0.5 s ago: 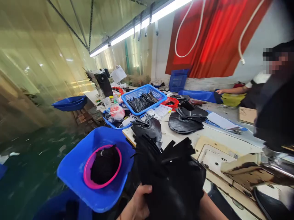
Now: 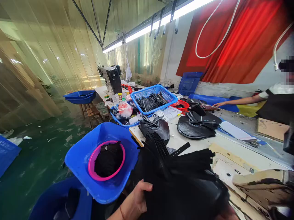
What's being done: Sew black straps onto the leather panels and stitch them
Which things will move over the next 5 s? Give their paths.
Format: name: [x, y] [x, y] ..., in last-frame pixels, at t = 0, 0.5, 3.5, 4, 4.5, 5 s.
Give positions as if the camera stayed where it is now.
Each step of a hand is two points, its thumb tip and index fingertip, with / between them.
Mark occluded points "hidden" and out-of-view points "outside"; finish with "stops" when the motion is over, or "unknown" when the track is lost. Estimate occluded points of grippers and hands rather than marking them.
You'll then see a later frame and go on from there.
stack of black leather panels: [180, 186] [164, 190] hidden hidden hidden hidden
stack of black leather panels: [156, 130] [156, 130] [159, 131] [167, 133] outside outside
left hand: [153, 189]/[161, 183] [156, 186]/[156, 176] unknown

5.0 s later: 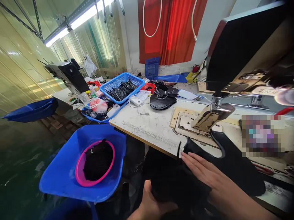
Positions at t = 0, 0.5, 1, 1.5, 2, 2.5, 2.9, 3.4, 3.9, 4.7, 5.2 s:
stack of black leather panels: [177, 186] [195, 214] [190, 207] [175, 192] [173, 188] [166, 174] [155, 181] [161, 190] [166, 198] [167, 187] [165, 186]
left hand: [179, 209]/[172, 186] outside/[179, 205] outside/[176, 196] [169, 206]/[164, 186] [170, 203]/[162, 182] [163, 187]/[156, 170] [152, 196]/[149, 166] [147, 212]/[154, 184] [165, 198]/[161, 175] [167, 181]/[167, 170] [160, 174]/[168, 171]
right hand: [196, 185]/[180, 160] [227, 211]/[200, 177] [213, 217]/[181, 171] outside/[177, 173] outside/[171, 186] [175, 182]/[171, 178] [158, 187]/[156, 188] [162, 180]/[164, 190] [174, 182]/[169, 181] [172, 184]/[168, 179] [169, 172]/[163, 167]

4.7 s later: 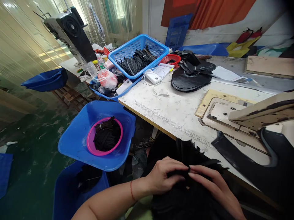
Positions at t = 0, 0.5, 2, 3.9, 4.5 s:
stack of black leather panels: [186, 186] [186, 187] [174, 179] [179, 177] [174, 173]
left hand: [186, 179]/[189, 168] [184, 177]/[192, 171] [172, 163]/[168, 147] [183, 161]/[176, 153] [177, 155]/[174, 150]
right hand: [194, 186]/[187, 177] [191, 171]/[182, 162] [165, 165]/[156, 161] [189, 172]/[192, 154] [171, 148]/[174, 148]

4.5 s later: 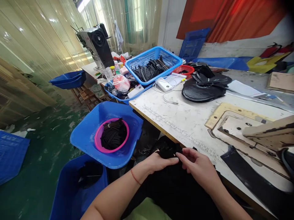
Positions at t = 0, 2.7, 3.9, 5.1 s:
stack of black leather panels: [177, 177] [197, 179] [205, 122] [218, 102]
left hand: [181, 160]/[179, 156] [168, 168]/[162, 145] [179, 128]/[164, 119] [174, 145]/[168, 144]

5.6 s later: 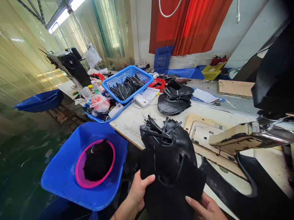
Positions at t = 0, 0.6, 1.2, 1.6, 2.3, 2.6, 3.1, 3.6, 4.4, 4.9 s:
stack of black leather panels: [169, 144] [169, 144] [170, 154] [172, 153] [170, 153] [175, 152] [174, 151] [173, 149] [172, 152] [176, 155]
black leather panel with straps: [171, 193] [142, 152] [123, 125] [123, 125] hidden hidden hidden hidden hidden hidden
black leather panel with straps: hidden hidden hidden hidden hidden hidden hidden [173, 149] [128, 126] [125, 127]
left hand: [156, 176]/[154, 169] [131, 138]/[130, 136] [151, 145]/[144, 140] [158, 147]/[149, 138] [113, 121]/[111, 117] [163, 136]/[157, 136] [174, 139]/[168, 139] [171, 135]/[166, 126] [125, 118]/[122, 115] [177, 145]/[170, 144]

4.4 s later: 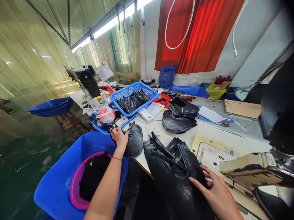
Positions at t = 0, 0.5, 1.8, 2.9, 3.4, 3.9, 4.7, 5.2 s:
stack of black leather panels: [177, 177] [182, 181] [179, 177] [171, 163] stops
black leather panel with straps: hidden hidden [184, 184] [127, 143] [127, 143] [127, 143] hidden hidden
black leather panel with straps: hidden hidden hidden [189, 188] [193, 184] [164, 172] [127, 143] [127, 143]
black leather panel with straps: hidden hidden hidden hidden hidden hidden [193, 183] [176, 193]
left hand: [128, 133]/[126, 129] [183, 170]/[175, 167] [179, 167]/[157, 142] [162, 160]/[163, 159] [181, 167]/[179, 167] [152, 153]/[150, 145] [177, 192]/[176, 199] [161, 191]/[166, 187]
right hand: [192, 176]/[199, 168] [199, 181]/[205, 174] [197, 176]/[194, 172] [207, 182]/[203, 176] [206, 186]/[201, 179] [197, 183]/[190, 179] [203, 181]/[203, 177] unknown

